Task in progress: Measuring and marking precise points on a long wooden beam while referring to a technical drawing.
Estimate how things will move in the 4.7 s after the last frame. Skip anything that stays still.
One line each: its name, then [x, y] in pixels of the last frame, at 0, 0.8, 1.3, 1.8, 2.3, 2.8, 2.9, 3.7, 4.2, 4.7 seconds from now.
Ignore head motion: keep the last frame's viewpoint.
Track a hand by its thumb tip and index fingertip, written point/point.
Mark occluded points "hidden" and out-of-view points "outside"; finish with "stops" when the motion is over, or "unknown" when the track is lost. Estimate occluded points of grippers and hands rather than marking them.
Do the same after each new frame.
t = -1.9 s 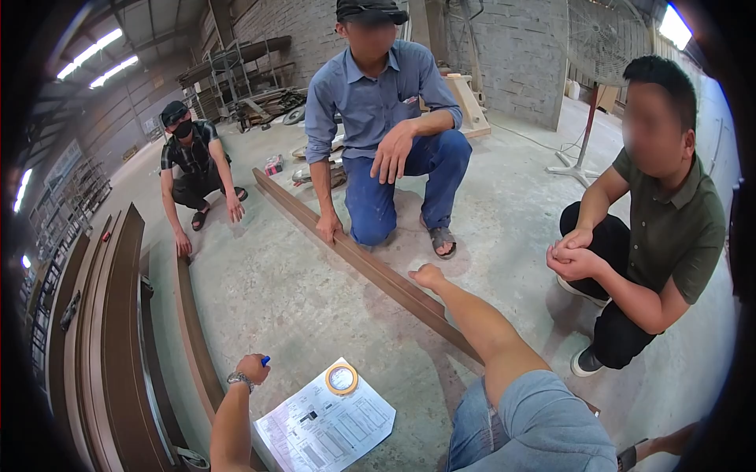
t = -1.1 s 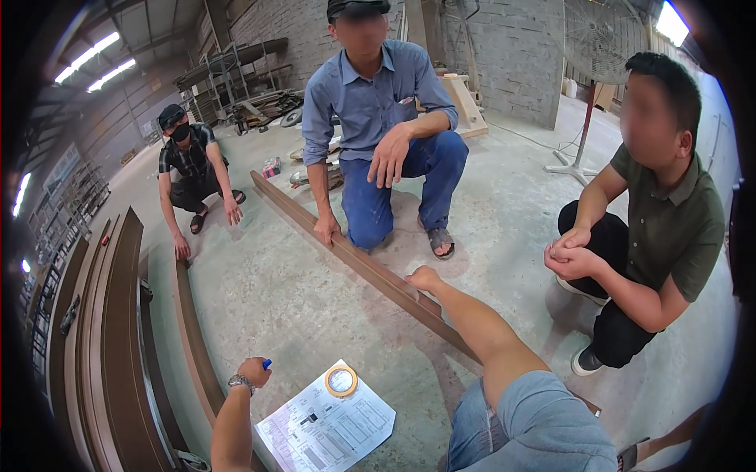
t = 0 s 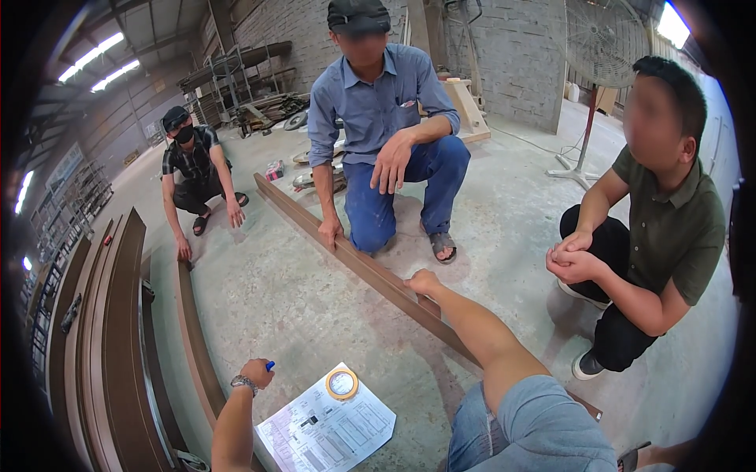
long brown wooden beam: [378, 277] [380, 274] [378, 277] [380, 279] [377, 276] [368, 276] [363, 275] [363, 281] [361, 299] [373, 318]
blue marker pen: [268, 367] [270, 366] [271, 366] [270, 366] [272, 365] [275, 366] [282, 369] [406, 359] [411, 378] [400, 374]
left hand: [272, 374]/[270, 367] [273, 373]/[270, 365] [273, 374]/[271, 369] [271, 373]/[270, 368] [272, 373]/[270, 368] [277, 373]/[275, 369] [284, 376]/[282, 371] [418, 356]/[416, 365] [420, 356]/[423, 370] [415, 367]/[410, 384]
right hand: [403, 284]/[414, 284] [411, 281]/[421, 281] [409, 284]/[420, 283] [409, 289]/[417, 288] [410, 300]/[416, 287] [457, 341]/[464, 322] [488, 363]/[496, 345] [539, 399]/[546, 394] [527, 412]/[531, 410] [512, 417]/[517, 415]

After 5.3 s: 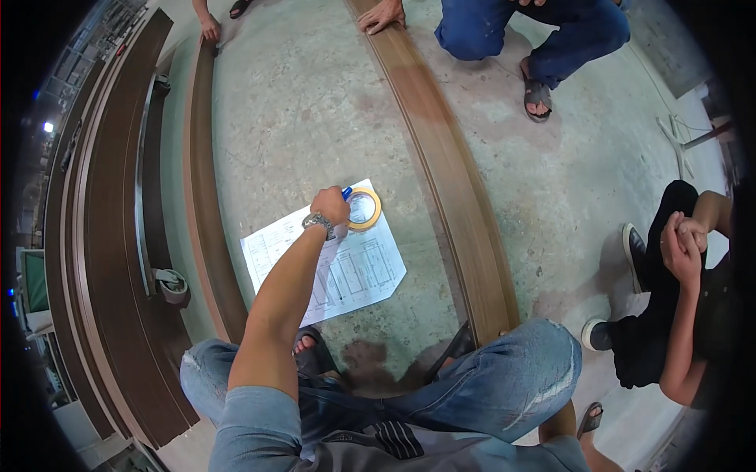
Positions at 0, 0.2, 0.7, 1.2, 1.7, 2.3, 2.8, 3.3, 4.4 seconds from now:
long brown wooden beam: [444, 159] [434, 88] stops
roll of yellow masking tape: [361, 209] [362, 203] [446, 209] [463, 183] [376, 143] [364, 133] [363, 137] [370, 141] [349, 143]
blue marker pen: [345, 195] [345, 191] [420, 182] [388, 166] [338, 143] [317, 142] [320, 135] [339, 146] [311, 132]
left hand: [343, 202]/[339, 198] [351, 204]/[347, 205] [428, 199]/[420, 204] [415, 193]/[408, 185] [378, 154]/[381, 149] [346, 152]/[359, 138] [343, 141]/[333, 137] [346, 150]/[336, 155] [334, 139]/[334, 117]
right hand: [508, 338]/[514, 335] [509, 331]/[515, 328] [469, 214]/[473, 187] [463, 186]/[452, 183] [408, 129]/[402, 97] [389, 128]/[385, 105] [375, 144]/[384, 128] [376, 162]/[379, 148] [386, 153]/[362, 141]

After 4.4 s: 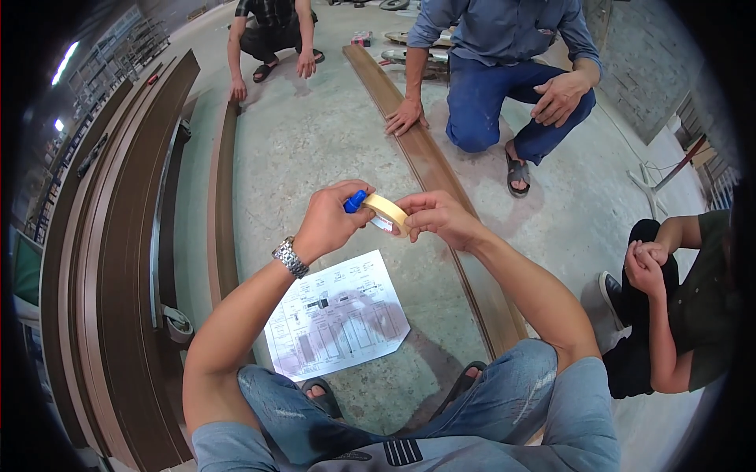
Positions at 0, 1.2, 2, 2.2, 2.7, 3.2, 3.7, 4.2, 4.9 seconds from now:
roll of yellow masking tape: [385, 215] [401, 190] [397, 191] [398, 190] [400, 190] [397, 190] [403, 197] [406, 195] [399, 198]
blue marker pen: [352, 204] [374, 210] [348, 200] [355, 204] [371, 212] [350, 200] [371, 213] [363, 205] [359, 205]
left hand: [370, 211]/[370, 194] [373, 214]/[371, 209] [365, 207]/[355, 204] [369, 202]/[363, 198] [370, 215]/[367, 208] [371, 205]/[364, 200] [371, 216]/[371, 210] [378, 211]/[374, 209] [372, 207]/[365, 201]
right hand: [410, 224]/[391, 215] [395, 219]/[397, 209] [393, 216]/[392, 207] [391, 219]/[390, 205] [391, 221]/[391, 213] [396, 220]/[395, 204] [397, 228]/[399, 216] [396, 224]/[397, 210] [387, 226]/[390, 208]

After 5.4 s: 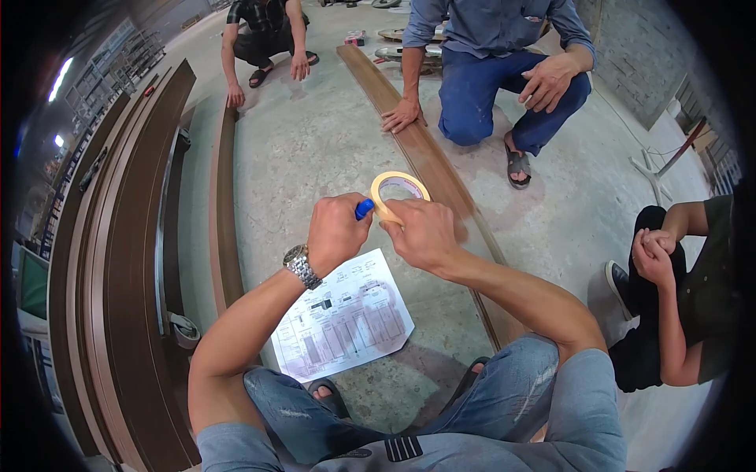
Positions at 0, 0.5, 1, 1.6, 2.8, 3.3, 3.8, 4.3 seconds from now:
roll of yellow masking tape: [399, 196] [386, 203] [391, 198] [381, 220] [380, 227] [449, 253] [421, 248] [422, 200]
blue marker pen: [361, 210] [345, 204] [354, 208] [329, 213] [358, 227] [444, 245] [416, 234] [409, 179]
left hand: [371, 213]/[365, 209] [365, 211]/[360, 217] [369, 209]/[358, 211] [354, 215]/[351, 218] [387, 240]/[383, 235] [445, 259]/[428, 253] [430, 253]/[412, 249] [427, 201]/[414, 188]
right hand: [386, 226]/[388, 210] [388, 223]/[388, 212] [388, 227]/[388, 213] [385, 237]/[383, 221] [409, 205]/[409, 205] [475, 246]/[476, 251] [477, 277]/[475, 282] [450, 251]/[448, 254]

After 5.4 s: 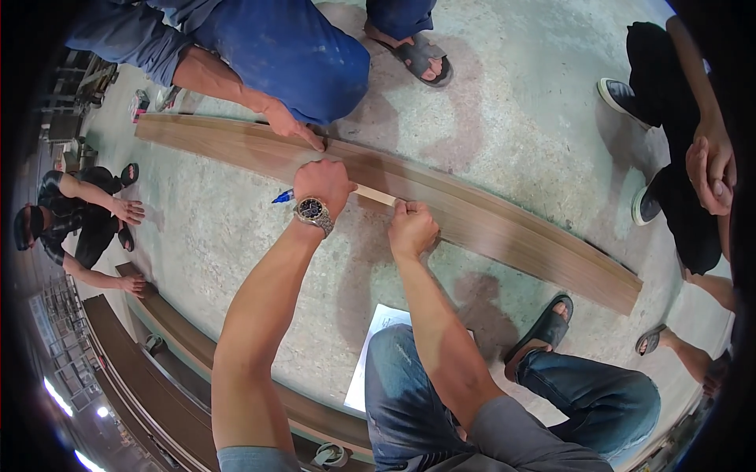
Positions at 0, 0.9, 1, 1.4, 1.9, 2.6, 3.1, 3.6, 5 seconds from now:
roll of yellow masking tape: [340, 186] [315, 185] [313, 185] [301, 185] [305, 189] [308, 281] stops
blue marker pen: [288, 196] [290, 194] [291, 194] [290, 192] [292, 207] [317, 292] [372, 276] [431, 212] [386, 220]
left hand: [355, 189]/[334, 183] [352, 186]/[336, 182] [351, 186]/[337, 183] [346, 179]/[340, 180] [347, 186]/[340, 191] [323, 285]/[311, 290] [354, 252]/[373, 245] [273, 270]/[260, 272] [289, 318]/[245, 310]
right hand: [400, 201]/[405, 208] [377, 227]/[383, 198] [373, 227]/[376, 194] [358, 215]/[356, 184] [357, 211]/[354, 182] [364, 218]/[368, 185] [378, 285]/[380, 278] [405, 206]/[410, 203] [370, 206]/[377, 203]

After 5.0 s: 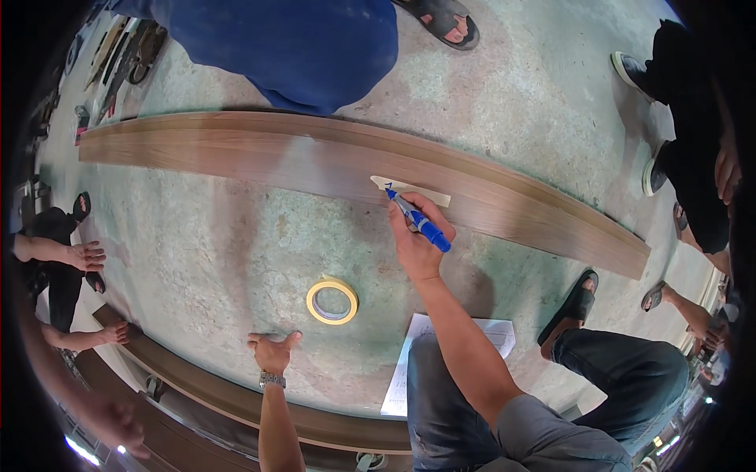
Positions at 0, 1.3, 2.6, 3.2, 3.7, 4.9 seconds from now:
roll of yellow masking tape: [332, 301] [332, 301] [332, 301] [332, 301] [364, 327] [387, 439]
blue marker pen: [419, 221] [449, 223] [458, 225] [503, 244] [439, 293] [385, 417]
left hand: [299, 336]/[246, 338] [298, 336]/[247, 338] [297, 336]/[248, 338] [298, 328]/[265, 328] [377, 336]/[368, 332] [388, 431]/[389, 432]
right hand: [396, 205]/[404, 199] [421, 208]/[432, 203] [429, 207]/[440, 203] [474, 236]/[476, 218] [414, 299]/[404, 280] [384, 418]/[380, 423]

